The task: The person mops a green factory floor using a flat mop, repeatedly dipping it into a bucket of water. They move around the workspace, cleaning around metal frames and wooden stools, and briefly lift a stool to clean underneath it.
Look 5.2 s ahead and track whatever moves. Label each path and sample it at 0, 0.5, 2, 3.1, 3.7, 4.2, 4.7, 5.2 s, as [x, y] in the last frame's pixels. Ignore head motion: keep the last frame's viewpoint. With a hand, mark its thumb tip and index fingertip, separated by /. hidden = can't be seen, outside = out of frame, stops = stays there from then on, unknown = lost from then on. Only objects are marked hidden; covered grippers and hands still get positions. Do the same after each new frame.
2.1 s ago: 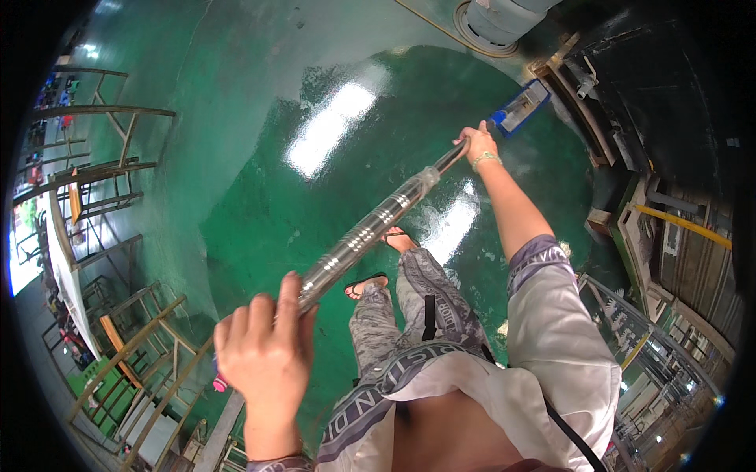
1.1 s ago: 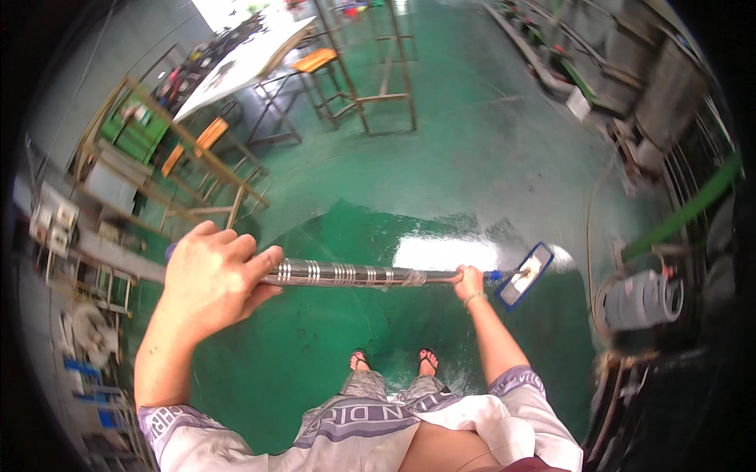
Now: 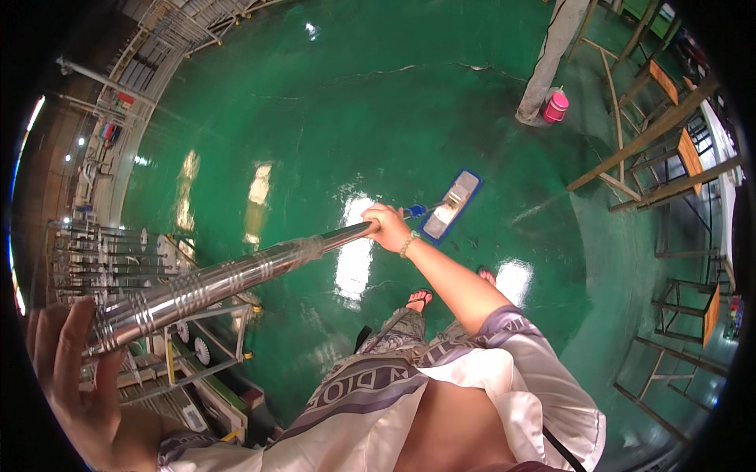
flat mop with steel handle and blue head: [319, 244] [409, 295] [575, 392] [686, 300] [707, 233] [691, 210] [681, 208] [688, 223]
left hand: [90, 351]/[69, 303] outside unknown
right hand: [362, 239]/[362, 228] [429, 269]/[432, 258] [551, 381]/[552, 369] [651, 294]/[656, 292] [688, 230]/[689, 230] [678, 219]/[678, 217] [675, 220]/[678, 211] [654, 296]/[656, 300]

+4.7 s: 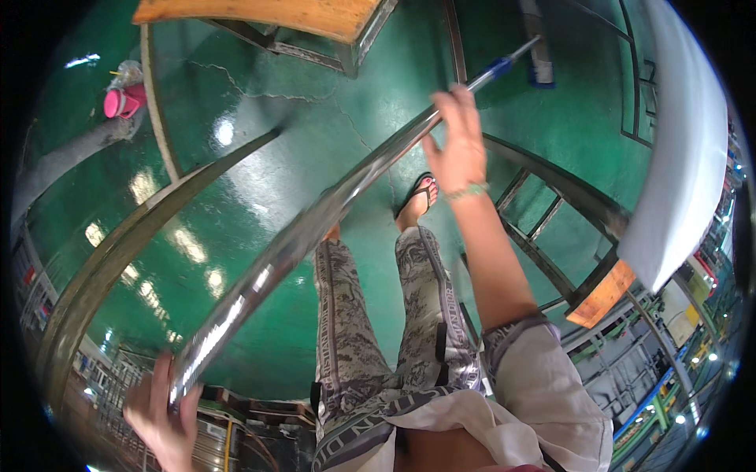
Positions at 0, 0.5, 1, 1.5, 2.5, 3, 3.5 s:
flat mop with steel handle and blue head: [372, 169] [535, 81] [378, 173] [461, 126] [304, 327] [481, 173] outside
left hand: [196, 390]/[158, 357] [514, 98]/[511, 92] [187, 352]/[172, 316] [349, 199]/[355, 156] unknown
right hand: [425, 136]/[432, 103] [419, 292]/[447, 272] [392, 252]/[429, 215] [478, 179]/[511, 149] [312, 229]/[358, 236] [479, 144]/[522, 109] [268, 364]/[434, 259]

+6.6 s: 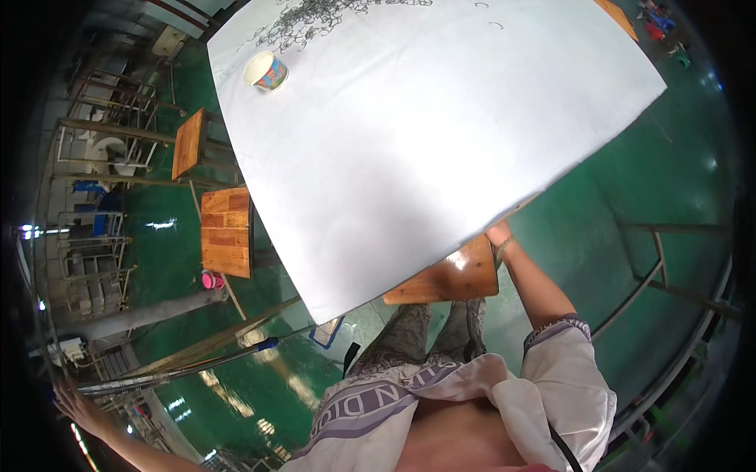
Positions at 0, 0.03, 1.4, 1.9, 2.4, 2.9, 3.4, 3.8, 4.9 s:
flat mop with steel handle and blue head: [195, 367] [195, 368] hidden [225, 421] [260, 426] [352, 377] [447, 308] [319, 362] [493, 350]
wooden-top stool with metal legs: [451, 276] [454, 270] hidden hidden [457, 206] stops
right hand: [474, 207]/[478, 206] [477, 199]/[481, 198] [283, 391]/[265, 366] [244, 409]/[246, 408] [298, 394]/[303, 391] [405, 340]/[409, 333] [457, 313]/[462, 283] [339, 363]/[327, 346] [511, 333]/[511, 327]

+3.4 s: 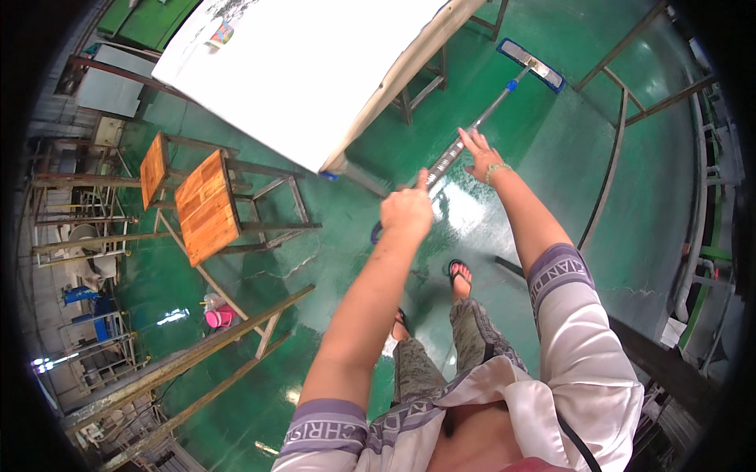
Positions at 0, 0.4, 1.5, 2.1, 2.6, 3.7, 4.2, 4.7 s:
flat mop with steel handle and blue head: [455, 151] [343, 275] [528, 188] [531, 209] [324, 355] [392, 377] [439, 291] [273, 389]
left hand: [421, 202]/[418, 174] [299, 357]/[297, 326] [503, 262]/[497, 231] [486, 266]/[492, 239] [225, 431]/[228, 405] outside [237, 347]/[299, 325] outside
right hand: [469, 171]/[456, 133] [370, 283]/[346, 259] [535, 181]/[531, 176] [542, 202]/[539, 194] [334, 346]/[338, 331] [391, 326]/[402, 326] [437, 261]/[446, 260] [268, 343]/[286, 344]

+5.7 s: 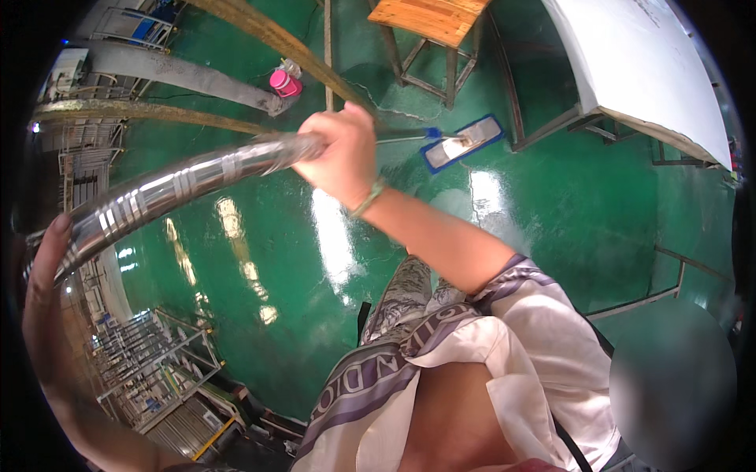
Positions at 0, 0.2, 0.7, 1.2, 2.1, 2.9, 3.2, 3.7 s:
flat mop with steel handle and blue head: [283, 151] [292, 152] [297, 233] [221, 264] [264, 216] [256, 215] [255, 193] [288, 188]
wooden-top stool with metal legs: [428, 18] [428, 18] [428, 18] [428, 18] [433, 14] [434, 69] [477, 109] [545, 190]
right hand: [291, 153]/[309, 147] [327, 141]/[339, 137] [316, 199]/[331, 204] [223, 260]/[232, 246] [479, 16]/[471, 25] [470, 86]/[472, 87] [515, 136]/[510, 132] [564, 206]/[559, 198]

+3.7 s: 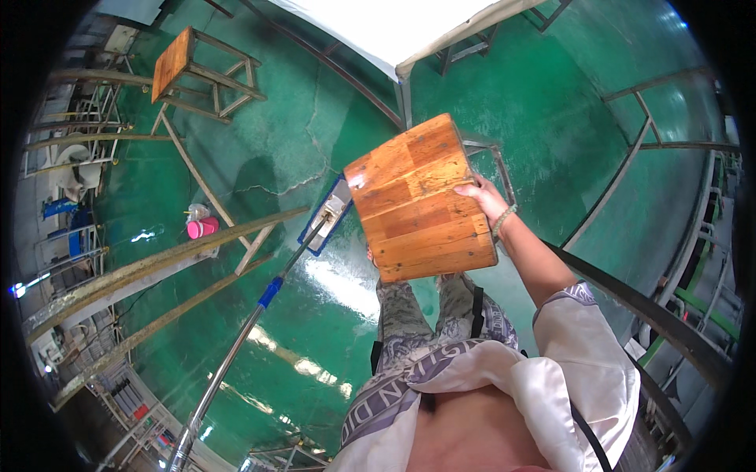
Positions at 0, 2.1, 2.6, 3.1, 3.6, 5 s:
flat mop with steel handle and blue head: [240, 342] [265, 395] [301, 245] [323, 158] [349, 223] [288, 349]
wooden-top stool with metal legs: [421, 198] [536, 104] [536, 104] [536, 104] [536, 104] hidden
left hand: outside outside [309, 360]/[289, 346] [343, 222]/[328, 212] [360, 330]/[348, 317] outside
right hand: [458, 187]/[456, 173] [301, 329]/[301, 323] [309, 180]/[307, 178] [319, 119]/[312, 118] [349, 209]/[340, 202] [314, 297]/[312, 291]

